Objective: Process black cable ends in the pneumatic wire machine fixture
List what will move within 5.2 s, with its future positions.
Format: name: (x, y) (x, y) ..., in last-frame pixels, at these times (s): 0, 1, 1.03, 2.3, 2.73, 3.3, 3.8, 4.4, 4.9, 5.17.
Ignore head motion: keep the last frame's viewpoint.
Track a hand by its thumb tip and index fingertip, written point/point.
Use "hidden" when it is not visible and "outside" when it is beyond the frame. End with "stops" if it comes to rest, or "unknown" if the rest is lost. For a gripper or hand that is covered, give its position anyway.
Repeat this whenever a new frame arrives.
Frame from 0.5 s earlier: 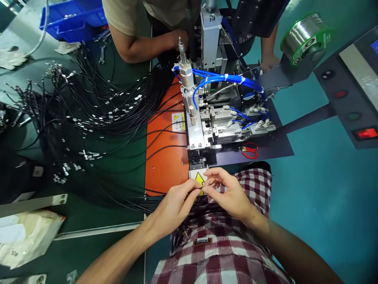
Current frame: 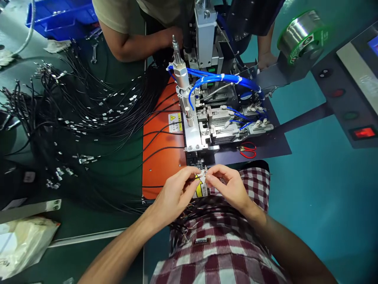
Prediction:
black cable: (151, 187) (149, 192) (149, 192) (149, 194) (149, 195) (150, 194) (149, 194) (149, 194) (149, 193) (149, 196)
left hand: (199, 181)/(202, 180) (193, 182)/(197, 173) (193, 182)/(197, 173) (191, 182)/(195, 170) (190, 180)/(193, 170) (192, 180)/(194, 168) (192, 179)/(192, 170) (192, 178)/(191, 171) (193, 180)/(192, 172) (191, 178)/(189, 178)
right hand: (206, 176)/(208, 179) (204, 175)/(203, 179) (204, 175)/(203, 179) (202, 180)/(198, 177) (200, 188)/(192, 178) (196, 174)/(196, 174) (201, 181)/(197, 174) (202, 183)/(198, 174) (194, 177)/(196, 180) (193, 183)/(194, 185)

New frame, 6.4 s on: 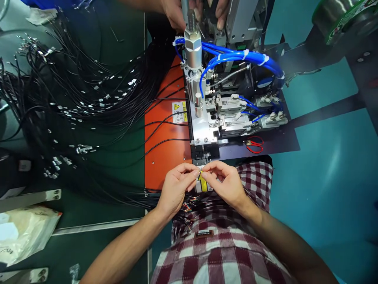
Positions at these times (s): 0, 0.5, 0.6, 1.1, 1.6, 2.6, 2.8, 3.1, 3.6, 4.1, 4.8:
black cable: (152, 189) (152, 189) (152, 189) (152, 189) (152, 190) (152, 189) (153, 192) (155, 191) (157, 167) (159, 163) (159, 163)
left hand: (201, 170)/(199, 171) (200, 171)/(199, 172) (200, 171)/(199, 173) (201, 171)/(199, 173) (198, 171)/(197, 173) (202, 177)/(201, 174) (202, 174)/(200, 175) (204, 171)/(200, 173) (198, 160)/(205, 158) stops
right hand: (202, 172)/(202, 172) (201, 172)/(202, 175) (201, 173)/(202, 175) (203, 172)/(203, 174) (201, 173)/(201, 176) (203, 171)/(205, 177) (205, 172)/(206, 178) (207, 170)/(208, 175) (212, 153)/(213, 158) stops

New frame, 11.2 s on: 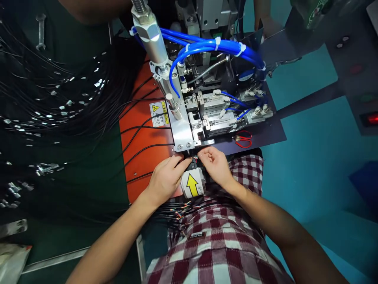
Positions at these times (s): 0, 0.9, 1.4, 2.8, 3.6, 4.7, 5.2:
black cable: (140, 177) (139, 177) (140, 176) (135, 173) (134, 150) stops
black cable: hidden hidden hidden hidden (105, 222) (127, 203) (134, 205)
left hand: (183, 166)/(191, 160) (183, 166)/(191, 159) (184, 170)/(193, 160) (161, 181)/(164, 164) (147, 212)/(162, 200) (181, 194)/(184, 185) (191, 180)/(197, 179)
right hand: (199, 153)/(199, 157) (200, 158)/(200, 162) (198, 153)/(200, 158) (198, 152)/(200, 157) (230, 161)/(227, 164) (200, 185)/(199, 182) (208, 173)/(205, 171)

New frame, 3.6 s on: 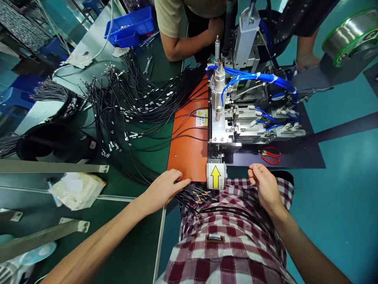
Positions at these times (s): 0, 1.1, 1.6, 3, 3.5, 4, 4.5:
black cable: (152, 181) (174, 168) (178, 170) stops
left hand: (178, 187)/(189, 183) (208, 178)/(210, 173) (218, 167)/(222, 170) (215, 165)/(216, 166) (219, 167)/(216, 165) (215, 161)/(214, 166) (218, 166)/(216, 168)
right hand: (253, 166)/(250, 169) (225, 173)/(223, 172) (233, 165)/(230, 164) (223, 176)/(221, 164) (219, 171)/(219, 172) stops

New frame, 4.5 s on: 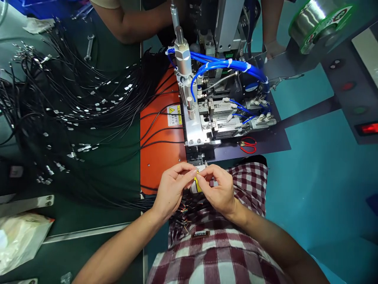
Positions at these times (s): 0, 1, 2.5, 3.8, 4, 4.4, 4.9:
black cable: (149, 189) (151, 188) (154, 167) stops
left hand: (198, 171)/(197, 172) (203, 175)/(200, 174) (193, 162)/(199, 156) (189, 165)/(199, 157) (190, 165)/(198, 157) (191, 161)/(198, 157) (192, 161)/(198, 157)
right hand: (198, 175)/(200, 180) (202, 171)/(205, 176) (205, 153)/(207, 157) (207, 154)/(207, 158) (206, 154)/(207, 158) (206, 154)/(206, 158) (206, 152)/(206, 155)

